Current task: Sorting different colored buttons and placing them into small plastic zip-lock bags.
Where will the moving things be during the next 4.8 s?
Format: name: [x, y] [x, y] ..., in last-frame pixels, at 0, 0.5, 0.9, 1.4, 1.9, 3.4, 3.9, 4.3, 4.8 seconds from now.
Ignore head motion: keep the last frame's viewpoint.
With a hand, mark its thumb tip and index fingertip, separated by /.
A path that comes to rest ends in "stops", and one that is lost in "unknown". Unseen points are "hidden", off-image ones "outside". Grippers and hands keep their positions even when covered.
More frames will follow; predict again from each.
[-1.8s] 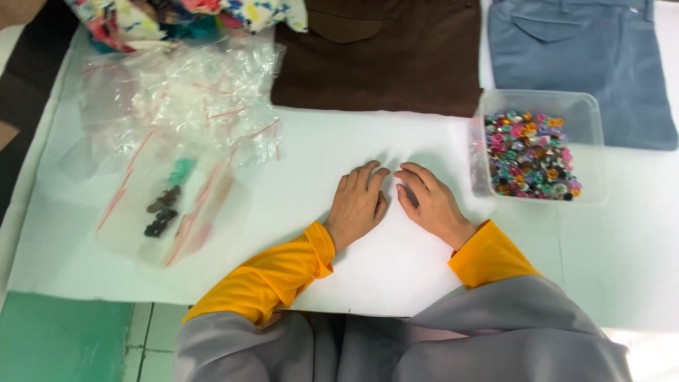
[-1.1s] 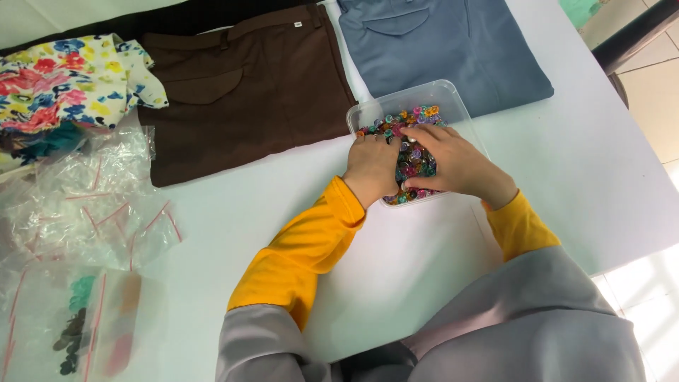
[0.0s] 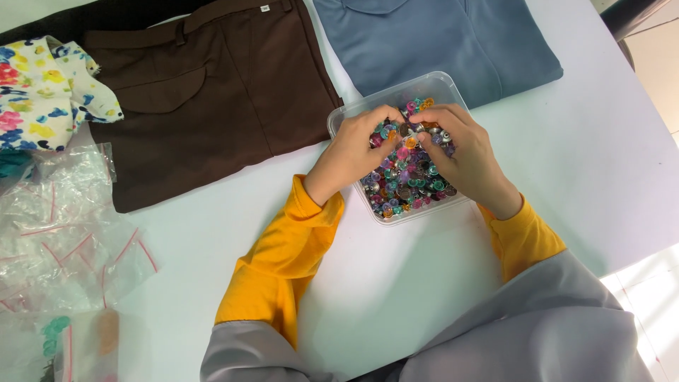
left hand: [399, 137]/[405, 116] [406, 144]/[412, 116] [402, 190]/[412, 125] [379, 162]/[394, 142] [400, 139]/[401, 130] [401, 161]/[404, 141] [402, 169]/[406, 162] [403, 170]/[410, 167] [406, 153]/[414, 139]
right hand: [422, 131]/[414, 118] [426, 135]/[414, 126] [397, 183]/[400, 137] [416, 161]/[401, 142] [434, 127]/[422, 122] [418, 141]/[411, 126] [423, 142]/[414, 134] [420, 144]/[415, 140] [428, 134]/[421, 133]

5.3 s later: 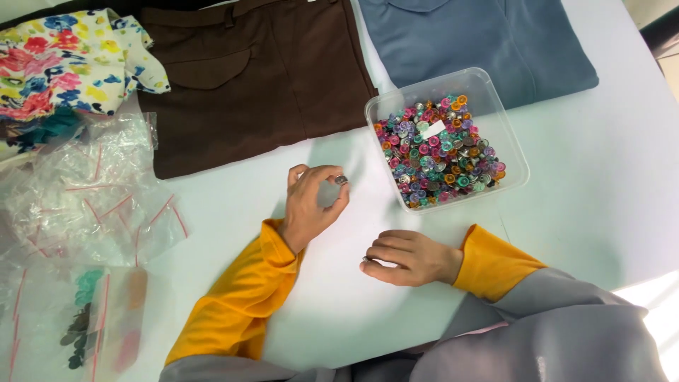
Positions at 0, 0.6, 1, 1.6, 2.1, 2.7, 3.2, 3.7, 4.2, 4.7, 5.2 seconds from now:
pale green button: [339, 179] [306, 185] [304, 177] [306, 177] [306, 181] [303, 181] stops
pale green button: [366, 259] [321, 179] [321, 176] [325, 173] stops
left hand: [344, 184]/[341, 170] [302, 190]/[303, 183] [301, 188]/[303, 182] [299, 188]/[302, 184] [300, 188]/[302, 183] [300, 190]/[298, 180] [365, 184]/[360, 167] [407, 154]/[407, 129] [405, 134]/[407, 129] [422, 160]/[420, 131] [417, 135]/[424, 125]
right hand: [367, 259]/[362, 269] [316, 186]/[315, 177] [318, 185]/[316, 176] [324, 179]/[321, 174] [325, 181]/[320, 173] [325, 184]/[319, 171] [362, 191]/[361, 181] [423, 139]/[418, 122] [434, 127]/[421, 112] [437, 125]/[433, 109] [432, 135]/[425, 108]

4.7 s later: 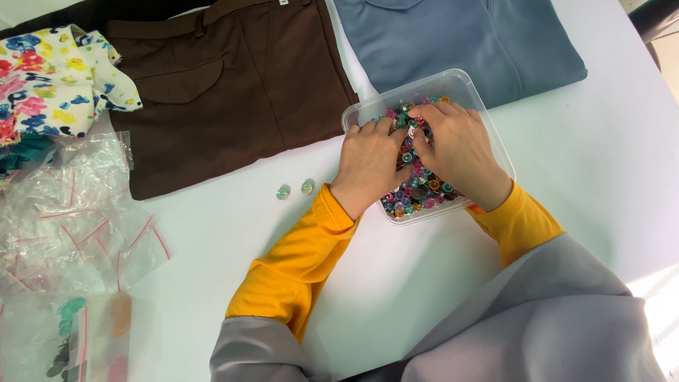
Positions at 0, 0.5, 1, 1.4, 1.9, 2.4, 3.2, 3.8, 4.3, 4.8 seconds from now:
pale green button: hidden hidden hidden hidden hidden hidden hidden [408, 143] [263, 196] [239, 211]
pale green button: hidden hidden hidden hidden hidden hidden [426, 136] [424, 117] [312, 267] [249, 212]
left hand: [405, 169]/[402, 138] [398, 144]/[405, 133] [398, 130]/[406, 115] [406, 133]/[410, 111] [397, 147]/[395, 133] [380, 176]/[382, 165] [399, 157]/[405, 132] [406, 147]/[403, 143] [267, 200]/[273, 193] [241, 212]/[240, 207]
right hand: [418, 133]/[414, 116] [414, 144]/[404, 117] [416, 118]/[409, 102] [415, 124]/[409, 104] [426, 118]/[415, 106] [433, 152]/[429, 141] [439, 137]/[426, 134] [430, 123]/[423, 112] [315, 274]/[308, 262] [251, 215]/[258, 216]

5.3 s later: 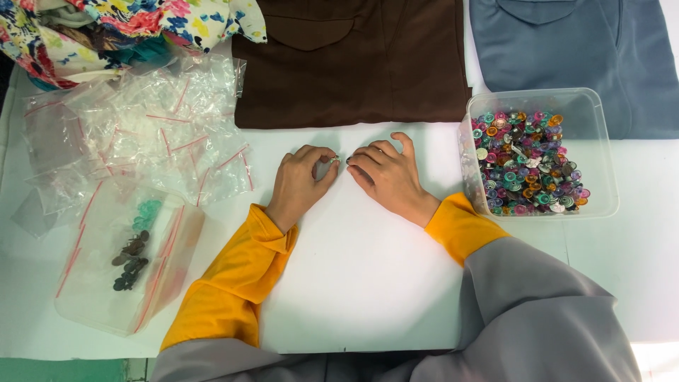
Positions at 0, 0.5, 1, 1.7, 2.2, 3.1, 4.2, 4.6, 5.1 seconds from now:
pale green button: [348, 160] [353, 162] [373, 161] [399, 161] stops
pale green button: hidden hidden hidden hidden hidden hidden [552, 144] [554, 148] [570, 135]
left hand: [336, 162]/[334, 156] [337, 169]/[334, 157] [338, 171]/[334, 156] [339, 170]/[335, 155] [339, 171]/[333, 156] [485, 173]/[496, 148] [515, 131]/[543, 114] [518, 130]/[557, 109] [547, 146]/[544, 131]
right hand: [351, 164]/[353, 165] [355, 165]/[354, 162] [364, 169]/[367, 156] [381, 168]/[385, 150] [395, 166]/[396, 150] [507, 181]/[509, 149] [566, 151]/[544, 135] [559, 153]/[544, 139] [569, 140]/[561, 127]

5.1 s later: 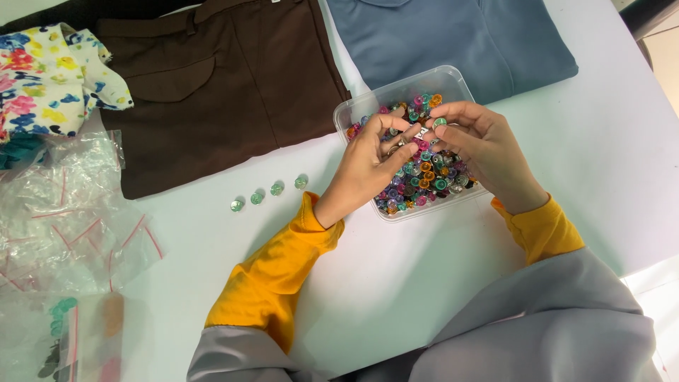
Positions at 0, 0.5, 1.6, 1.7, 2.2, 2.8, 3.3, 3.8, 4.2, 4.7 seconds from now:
pale green button: hidden hidden [301, 222] [288, 224] [289, 217] [286, 214] [284, 209] stops
pale green button: [439, 124] hidden [321, 264] [306, 248] [309, 214] [314, 213] [309, 205] stops
small white paper label: [422, 134] [418, 131] [409, 146] stops
left hand: [413, 147]/[408, 130] [399, 152]/[406, 116] [296, 226]/[295, 224] [281, 230]/[278, 227] [279, 229]/[278, 222] [277, 226]/[274, 220] [275, 225]/[278, 221] [273, 222]/[276, 217] [279, 227]/[276, 218] [352, 237]/[355, 229]
right hand: [439, 131]/[430, 117] [438, 136]/[431, 127] [317, 265]/[315, 273] [302, 252]/[297, 254] [303, 217]/[299, 214] [303, 222]/[301, 218] [306, 216]/[301, 214] [306, 212]/[300, 211] [304, 216]/[296, 209] [381, 216]/[379, 209]

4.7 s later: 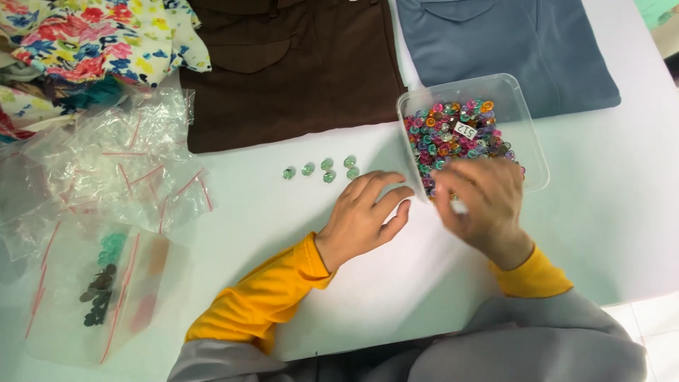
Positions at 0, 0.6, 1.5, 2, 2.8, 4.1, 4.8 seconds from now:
pale green button: hidden hidden hidden hidden [264, 201] [281, 190] [281, 188]
pale green button: hidden hidden hidden hidden [294, 213] [300, 187] [299, 185]
left hand: [407, 200]/[412, 192] [419, 149]/[425, 153] [437, 129]/[445, 130] [432, 138]/[446, 129] [272, 206]/[268, 196] [288, 197]/[287, 195] [290, 198]/[287, 193]
right hand: [438, 184]/[437, 178] [455, 148]/[446, 141] [472, 138]/[461, 129] [467, 134]/[466, 126] [304, 217]/[303, 216] [310, 189]/[310, 192] [311, 189]/[308, 187]

